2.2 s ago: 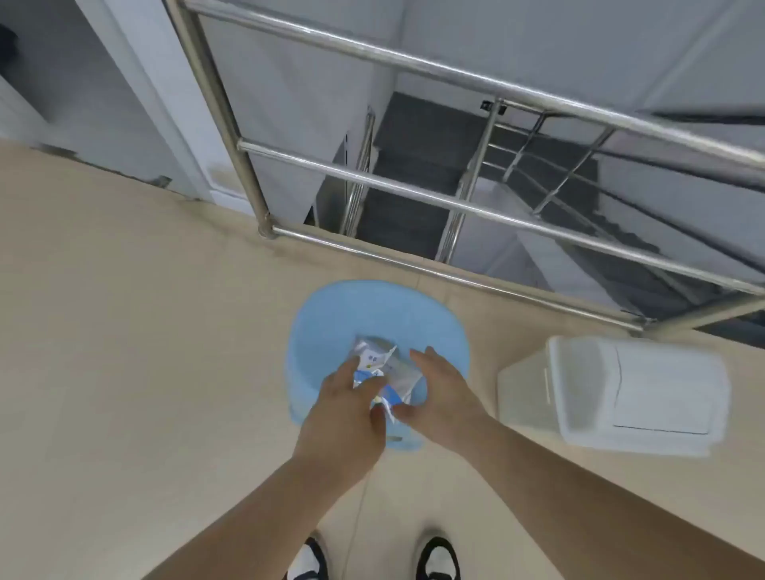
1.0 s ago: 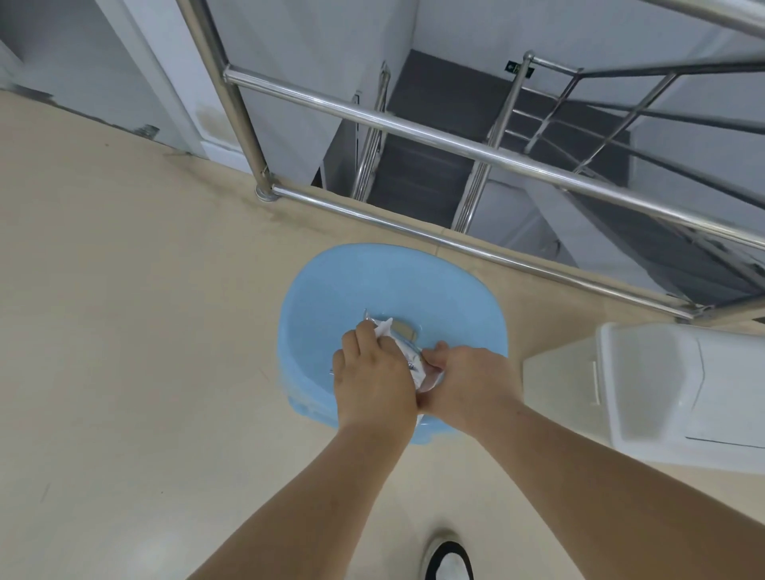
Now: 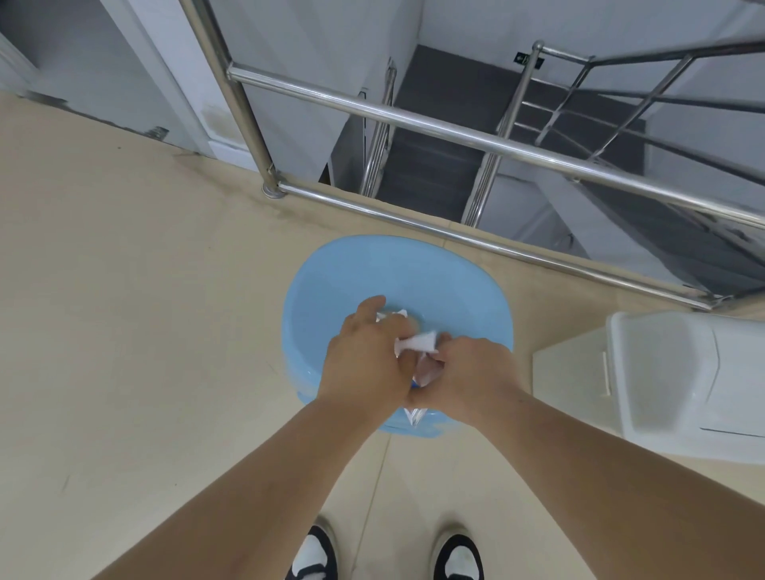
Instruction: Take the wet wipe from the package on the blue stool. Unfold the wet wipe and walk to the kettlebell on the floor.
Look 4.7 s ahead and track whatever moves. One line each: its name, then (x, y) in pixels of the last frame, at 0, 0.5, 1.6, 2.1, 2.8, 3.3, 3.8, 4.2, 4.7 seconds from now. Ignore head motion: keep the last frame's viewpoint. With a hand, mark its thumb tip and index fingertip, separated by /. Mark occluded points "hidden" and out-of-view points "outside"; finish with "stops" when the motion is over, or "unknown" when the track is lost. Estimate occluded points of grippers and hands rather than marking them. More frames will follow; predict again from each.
silver and blue wet wipe package: (418, 378) (416, 378) (373, 343) (373, 343) hidden hidden hidden hidden hidden
left hand: (408, 349)/(415, 329) (401, 304)/(380, 333) unknown

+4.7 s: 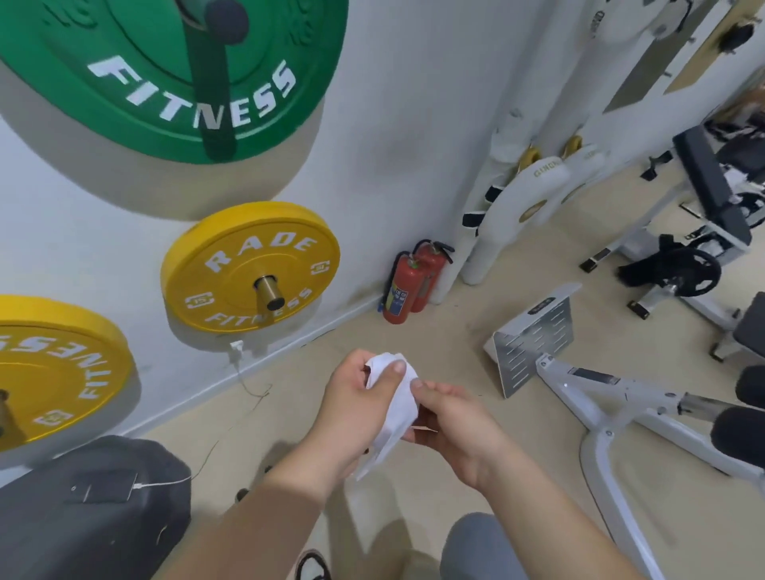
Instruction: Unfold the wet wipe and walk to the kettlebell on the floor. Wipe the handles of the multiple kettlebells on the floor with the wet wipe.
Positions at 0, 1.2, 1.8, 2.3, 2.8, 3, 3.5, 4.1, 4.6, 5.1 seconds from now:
white wet wipe: (393, 409) (373, 418) (376, 430) (382, 435) (370, 426) (369, 421) (375, 420) (372, 419) (376, 401) (379, 396)
left hand: (397, 360)/(390, 369) (366, 398)/(366, 402) (380, 424)/(376, 424) (379, 424)/(375, 425) (372, 427)/(374, 427) (372, 422)/(375, 423) (373, 412)/(376, 417) (378, 418)/(386, 420) (381, 405)/(381, 396) (378, 401)/(373, 389)
right hand: (411, 389)/(399, 400) (374, 407)/(364, 410) (384, 409)/(378, 413) (396, 419)/(393, 413) (394, 435)/(387, 427) (387, 436)/(387, 429) (388, 425)/(388, 427) stops

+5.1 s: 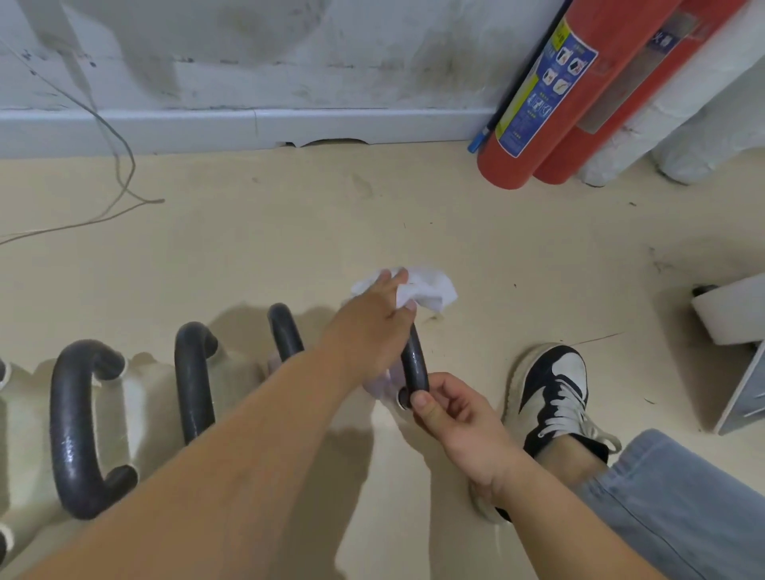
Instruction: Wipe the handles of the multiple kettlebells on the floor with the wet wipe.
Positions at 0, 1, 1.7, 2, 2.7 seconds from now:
white wet wipe: (416, 289) (411, 327) (404, 343) (396, 333) (391, 279)
small pink kettlebell with black handle: (402, 361) (391, 329) (383, 341) (386, 340) (393, 352)
left hand: (409, 298)/(406, 264) (430, 359)/(441, 324) (432, 390)/(429, 312) (393, 322)/(400, 336) (408, 389)/(375, 342)
right hand: (409, 391)/(407, 395) (410, 409)/(402, 404) (475, 343)/(465, 321) (413, 351)/(392, 359) (380, 284)/(385, 291)

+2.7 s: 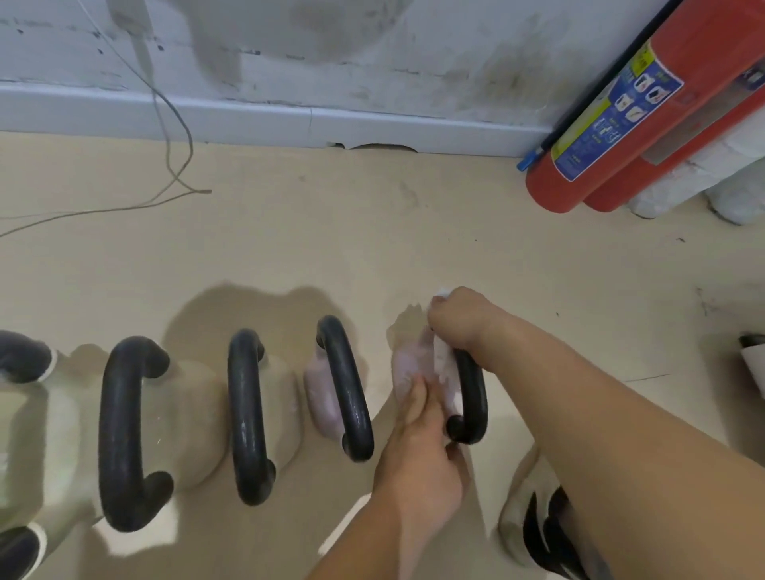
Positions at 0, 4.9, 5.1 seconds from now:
white wet wipe: (443, 299) (451, 345) (418, 320)
small pink kettlebell with black handle: (440, 377) (429, 364) (434, 375)
right hand: (433, 304)/(433, 310) (459, 361)/(458, 325) (445, 322)/(438, 306)

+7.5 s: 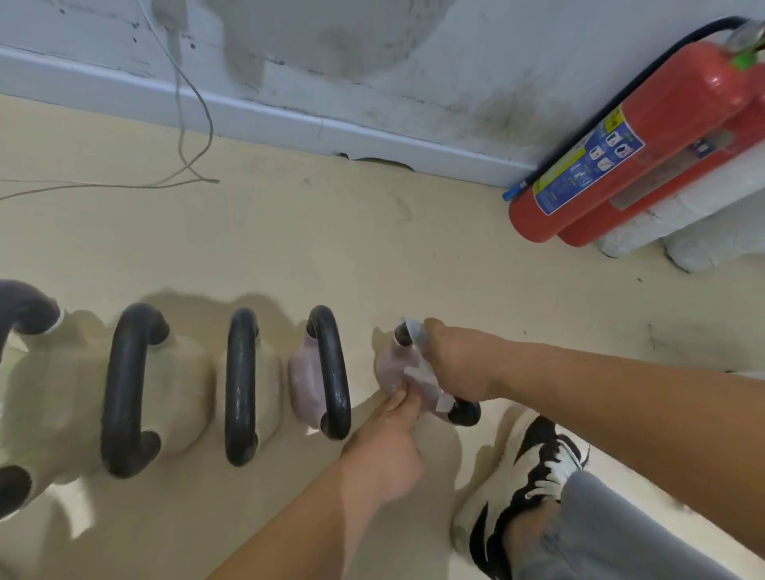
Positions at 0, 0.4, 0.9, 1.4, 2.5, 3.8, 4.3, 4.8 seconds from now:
white wet wipe: (423, 362) (436, 348) (477, 367) (466, 342) (475, 362) (470, 397) (443, 371) (471, 350)
small pink kettlebell with black handle: (414, 368) (428, 359) (464, 368) (460, 370) (460, 366) (428, 365) (423, 350) (453, 333)
left hand: (407, 437)/(426, 368) (427, 410)/(418, 341) (459, 374)/(417, 323) (459, 368)/(416, 321) (447, 369)/(410, 324) (428, 370)/(381, 352) unknown
right hand: (438, 381)/(424, 345) (434, 317)/(444, 323) (493, 335)/(484, 345) (467, 348)/(481, 340) (493, 346)/(481, 352) (459, 407)/(462, 400) (433, 337)/(435, 373) (477, 322)/(465, 341)

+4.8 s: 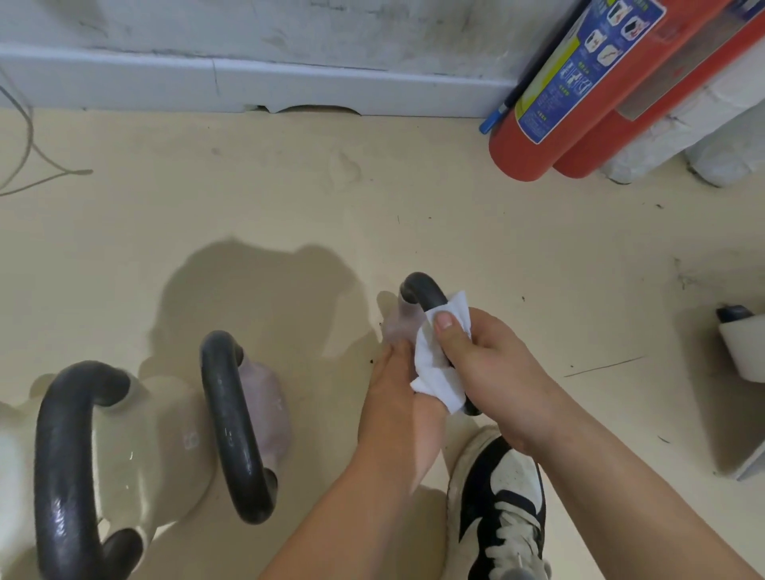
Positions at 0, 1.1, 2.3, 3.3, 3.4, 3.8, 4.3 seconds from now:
white wet wipe: (440, 355) (442, 287) (493, 263) (459, 277) (485, 328) (526, 395) (508, 379)
small pink kettlebell with black handle: (417, 331) (481, 351) (477, 331) stops
left hand: (427, 348)/(438, 328) (433, 327)/(450, 276) (468, 327)/(486, 273) (478, 348)/(485, 305) (509, 382)/(509, 340) (497, 353)/(533, 394) (471, 325)/(459, 354)
right hand: (445, 313)/(431, 344) (526, 341)/(503, 348) (482, 383)/(468, 397) (520, 394)/(503, 390) (522, 392)/(501, 387) (562, 362)/(528, 367) (570, 336)/(568, 345)

